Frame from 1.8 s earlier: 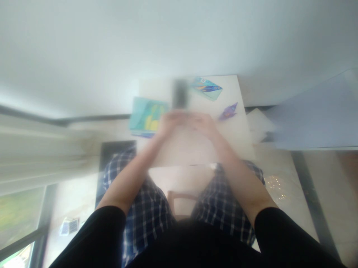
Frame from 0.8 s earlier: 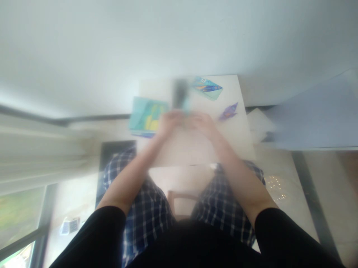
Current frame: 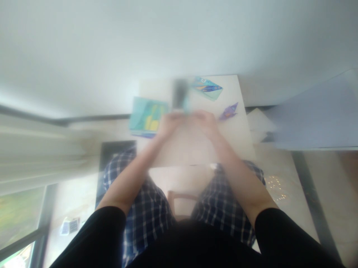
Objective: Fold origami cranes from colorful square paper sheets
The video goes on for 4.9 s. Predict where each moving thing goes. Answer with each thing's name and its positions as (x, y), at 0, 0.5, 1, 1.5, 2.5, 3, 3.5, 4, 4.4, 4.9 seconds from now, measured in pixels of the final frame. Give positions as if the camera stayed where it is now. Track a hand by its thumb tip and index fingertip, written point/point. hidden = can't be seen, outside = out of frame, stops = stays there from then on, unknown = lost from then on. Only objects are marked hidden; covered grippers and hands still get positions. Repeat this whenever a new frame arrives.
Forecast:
teal and yellow folded origami paper: (187, 112) (188, 113) (189, 113) (187, 113) (189, 119) (190, 122) (189, 117) (186, 115) (185, 115) (187, 118)
left hand: (183, 119)/(184, 117) (183, 119)/(184, 117) (184, 120)/(184, 118) (184, 120)/(183, 119) (186, 123)/(185, 124) (186, 124)/(186, 125) (185, 122)/(183, 123) (187, 122)/(185, 119) (184, 122)/(182, 116) (184, 120)/(185, 119)

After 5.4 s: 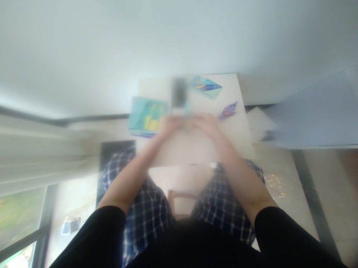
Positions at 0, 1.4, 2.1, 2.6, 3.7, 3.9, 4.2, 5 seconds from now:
teal and yellow folded origami paper: (187, 118) (187, 118) (187, 123) (185, 120) (183, 115) (182, 113) (179, 111) (185, 122)
left hand: (184, 122)/(184, 121) (183, 122)/(182, 125) (183, 118)/(183, 119) (182, 118)/(182, 119) (182, 119)/(182, 121) (181, 117)/(181, 121) stops
right hand: (190, 122)/(188, 121) (189, 123)/(187, 123) (187, 120)/(187, 126) (184, 124)/(186, 128) (182, 130)/(182, 131) (180, 130)/(181, 130) (179, 130)/(181, 131) (187, 119)/(189, 127)

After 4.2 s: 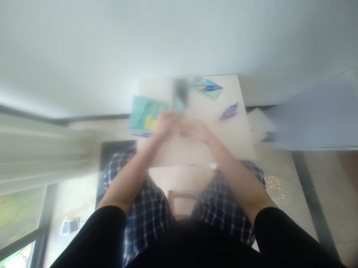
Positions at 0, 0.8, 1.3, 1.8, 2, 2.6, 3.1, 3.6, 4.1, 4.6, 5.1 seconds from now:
teal and yellow folded origami paper: (180, 112) (186, 122) (182, 129) (187, 134) (186, 135) (191, 114) (195, 109) (191, 116) (188, 117) (187, 113) (182, 110)
left hand: (181, 115)/(179, 121) (182, 116)/(182, 121) (180, 114)/(180, 113) (181, 117)/(182, 118) (181, 120)/(183, 121) (186, 123)/(185, 122) (183, 116)/(183, 113) (181, 121)/(182, 114) (178, 117)/(179, 110) (181, 115)/(173, 105) (179, 112)/(176, 112)
right hand: (180, 130)/(181, 132) (188, 120)/(189, 128) (185, 123)/(184, 130) (185, 123)/(184, 128) (183, 121)/(180, 124) (198, 105)/(190, 112) (193, 112)/(187, 110) (186, 120)/(186, 113) (187, 120)/(183, 113) (191, 120)/(188, 109) (188, 119)/(183, 116)

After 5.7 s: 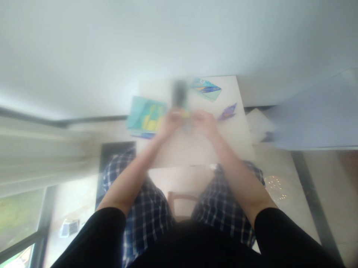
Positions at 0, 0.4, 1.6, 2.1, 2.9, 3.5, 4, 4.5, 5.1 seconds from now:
teal and yellow folded origami paper: (186, 116) (186, 118) (188, 121) (185, 119) (186, 118) (185, 123) (185, 124) (185, 125) (183, 131)
left hand: (184, 121)/(180, 113) (183, 116)/(184, 115) (184, 120)/(181, 115) (182, 115)/(180, 118) (185, 121)/(182, 118) (183, 118)/(182, 119) (183, 121)/(181, 121) (182, 119)/(181, 120) (183, 116)/(183, 118)
right hand: (189, 118)/(189, 115) (189, 119)/(189, 116) (189, 119)/(186, 116) (186, 119)/(185, 119) (187, 119)/(191, 113) (188, 118)/(185, 115) (186, 119)/(184, 117) (186, 121)/(186, 124) (184, 122)/(183, 127)

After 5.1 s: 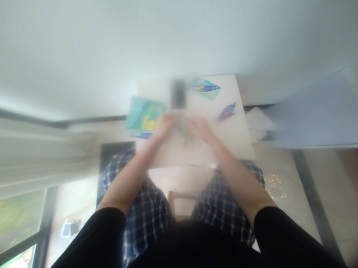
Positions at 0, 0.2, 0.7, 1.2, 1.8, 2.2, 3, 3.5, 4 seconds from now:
teal and yellow folded origami paper: (183, 131) (182, 131) (189, 122) (188, 122) (184, 109) (182, 114) (182, 121) (182, 112) (181, 109)
left hand: (182, 116)/(182, 118) (181, 115)/(182, 117) (187, 124)/(186, 122) (184, 122)/(183, 121) (181, 117)/(180, 115) (182, 118)/(182, 117) (179, 119)/(181, 120) (181, 120)/(181, 118) (182, 119)/(181, 117)
right hand: (184, 122)/(182, 126) (182, 124)/(180, 125) (190, 118)/(188, 122) (187, 117)/(186, 120) (190, 115)/(188, 119) (184, 123)/(180, 120) (186, 123)/(183, 121) (186, 116)/(185, 115) (187, 115)/(189, 106)

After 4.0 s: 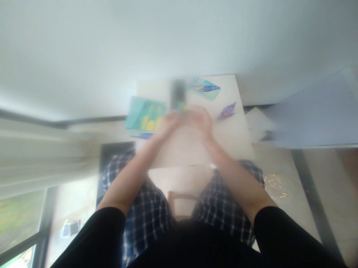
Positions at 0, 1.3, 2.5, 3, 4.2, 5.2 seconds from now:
teal and yellow folded origami paper: (181, 109) (180, 118) (184, 121) (185, 119) (184, 115) (185, 111)
left hand: (181, 119)/(181, 117) (187, 126)/(181, 119) (187, 127)/(184, 121) (183, 117)/(180, 117) (183, 118)/(185, 117) (182, 121)/(182, 115)
right hand: (186, 116)/(189, 106) (187, 115)/(185, 119) stops

